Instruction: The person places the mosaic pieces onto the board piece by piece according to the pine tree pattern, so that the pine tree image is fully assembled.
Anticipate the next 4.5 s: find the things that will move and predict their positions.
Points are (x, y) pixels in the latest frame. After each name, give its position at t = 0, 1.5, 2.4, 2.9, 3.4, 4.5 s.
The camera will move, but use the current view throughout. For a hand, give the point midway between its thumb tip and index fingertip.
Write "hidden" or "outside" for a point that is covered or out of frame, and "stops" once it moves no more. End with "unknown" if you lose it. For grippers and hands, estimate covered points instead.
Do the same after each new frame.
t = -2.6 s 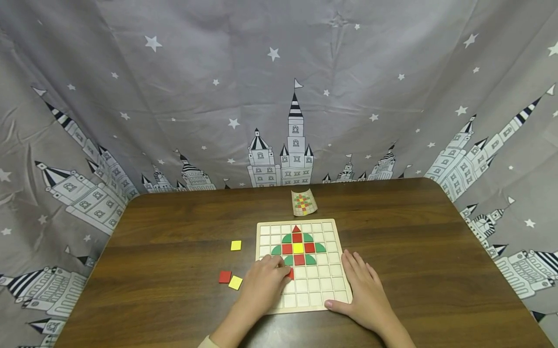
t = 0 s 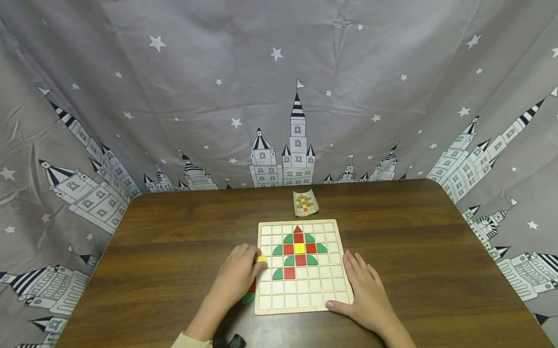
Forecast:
yellow square mosaic tile: (261, 258) (302, 271) stops
red square mosaic tile: (226, 277) (226, 277) (226, 277) (226, 277) (227, 277) (278, 274)
left hand: (253, 260) (294, 274) (291, 273) (247, 266) (222, 276) (272, 274)

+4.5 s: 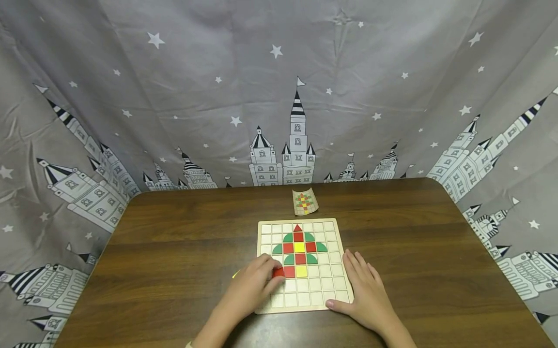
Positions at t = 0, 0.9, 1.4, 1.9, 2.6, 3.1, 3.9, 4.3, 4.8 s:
red square mosaic tile: (278, 274) (313, 272) stops
left hand: (272, 273) (306, 275) (307, 274) (307, 274) (307, 272) (288, 274) (241, 291) (240, 298) (235, 300)

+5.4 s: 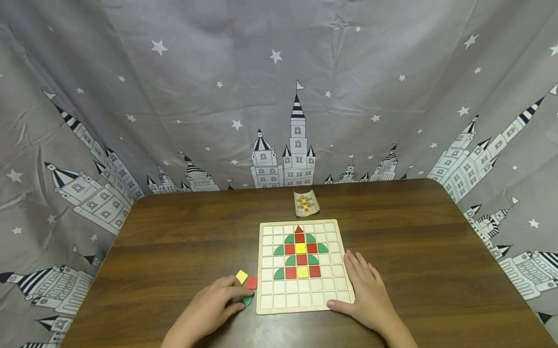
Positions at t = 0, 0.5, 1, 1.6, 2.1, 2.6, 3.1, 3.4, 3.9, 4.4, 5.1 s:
green quarter-circle mosaic tile: (247, 301) (246, 298) (248, 293) (305, 279) (326, 276) (328, 275) stops
left hand: (240, 300) (239, 300) (239, 293) (294, 279) (316, 275) (317, 276) (318, 272) (318, 271) (316, 272) (281, 267) (244, 284)

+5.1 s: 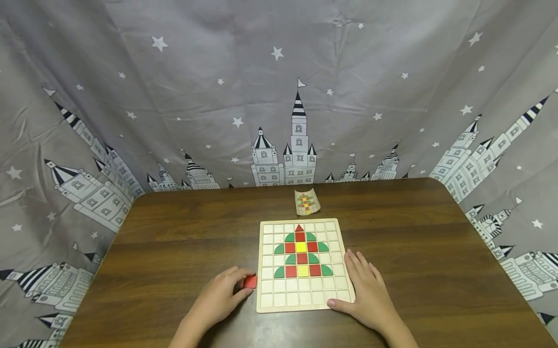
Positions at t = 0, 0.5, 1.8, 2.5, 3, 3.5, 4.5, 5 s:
red square mosaic tile: (250, 281) (248, 278) (303, 286) stops
left hand: (244, 283) (242, 280) (295, 285) (296, 284) (296, 284) (294, 284) (287, 284) (236, 275)

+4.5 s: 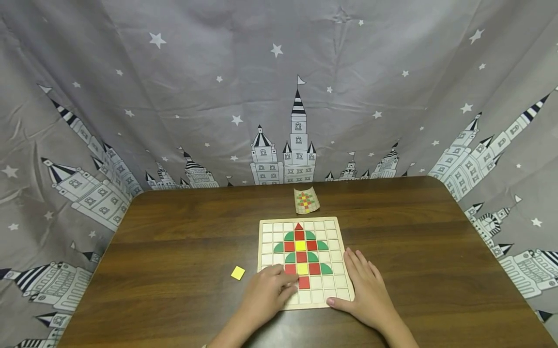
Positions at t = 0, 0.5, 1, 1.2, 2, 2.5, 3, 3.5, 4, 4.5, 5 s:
yellow square mosaic tile: (238, 273) (238, 273) (238, 279) (239, 279) (299, 302) (302, 301) (303, 299) stops
left hand: (286, 283) (236, 274) (229, 282) (230, 282) (287, 302) (292, 303) (292, 301) stops

